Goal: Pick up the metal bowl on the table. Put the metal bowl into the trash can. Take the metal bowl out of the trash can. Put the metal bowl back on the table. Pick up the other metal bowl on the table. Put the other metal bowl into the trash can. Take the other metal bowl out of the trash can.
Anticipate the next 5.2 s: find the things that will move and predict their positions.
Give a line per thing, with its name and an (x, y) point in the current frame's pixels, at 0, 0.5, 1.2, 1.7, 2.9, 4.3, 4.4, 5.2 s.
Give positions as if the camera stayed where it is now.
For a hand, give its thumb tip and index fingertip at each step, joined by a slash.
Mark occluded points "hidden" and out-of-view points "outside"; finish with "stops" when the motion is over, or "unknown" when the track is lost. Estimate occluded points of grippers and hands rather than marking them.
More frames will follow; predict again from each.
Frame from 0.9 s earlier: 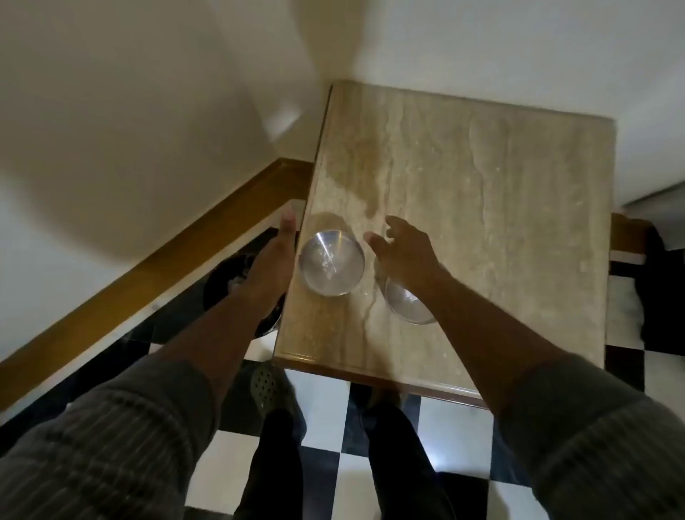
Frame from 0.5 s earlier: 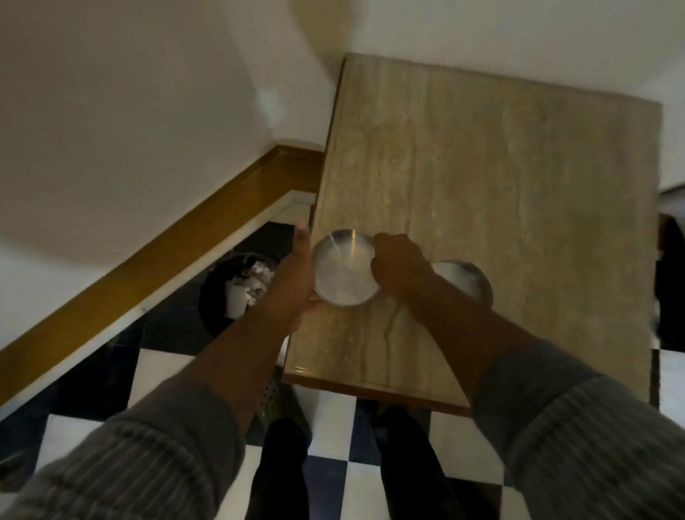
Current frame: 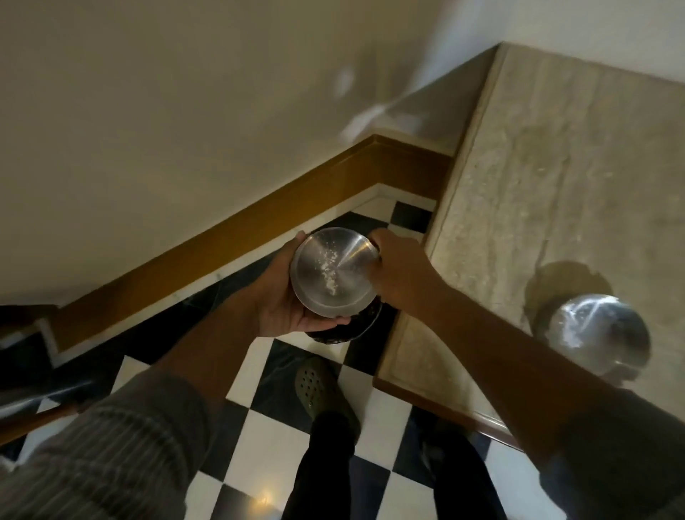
round metal bowl: (335, 272) (329, 277) (332, 276) (337, 279) (469, 271) stops
round metal bowl: (598, 338) (598, 338) (598, 338) (598, 338) (598, 338) (567, 300) (526, 278) (306, 269)
left hand: (311, 240)/(339, 274) (341, 298)/(329, 253) (335, 314)/(323, 241) (341, 314)/(328, 240) (457, 238)/(447, 254) (534, 258)/(546, 287) (476, 252)/(492, 274) (274, 240)/(318, 281)
right hand: (357, 256)/(364, 248) (363, 283)/(348, 242) (321, 338)/(327, 245) (345, 362)/(335, 284) (501, 280)/(504, 265) (647, 297)/(634, 295) (604, 272)/(596, 274) (323, 279)/(307, 252)

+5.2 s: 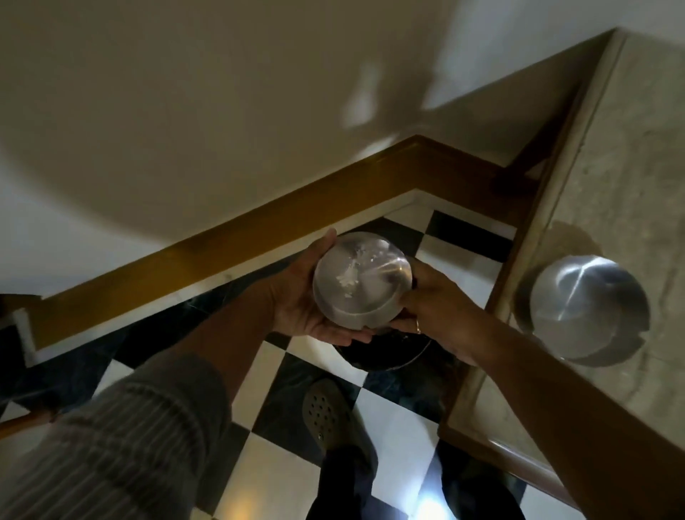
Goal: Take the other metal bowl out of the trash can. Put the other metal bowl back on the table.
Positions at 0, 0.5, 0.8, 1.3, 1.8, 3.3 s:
round metal bowl: (363, 281) (387, 294) (400, 304) (395, 303) (398, 293) outside
left hand: (342, 242)/(375, 297) (392, 339)/(385, 247) (406, 354)/(400, 253) (400, 352)/(394, 257) (405, 345)/(393, 250) outside
right hand: (390, 296)/(373, 260) (429, 315)/(418, 243) (399, 401)/(404, 296) (406, 404)/(404, 287) (414, 402)/(399, 294) outside

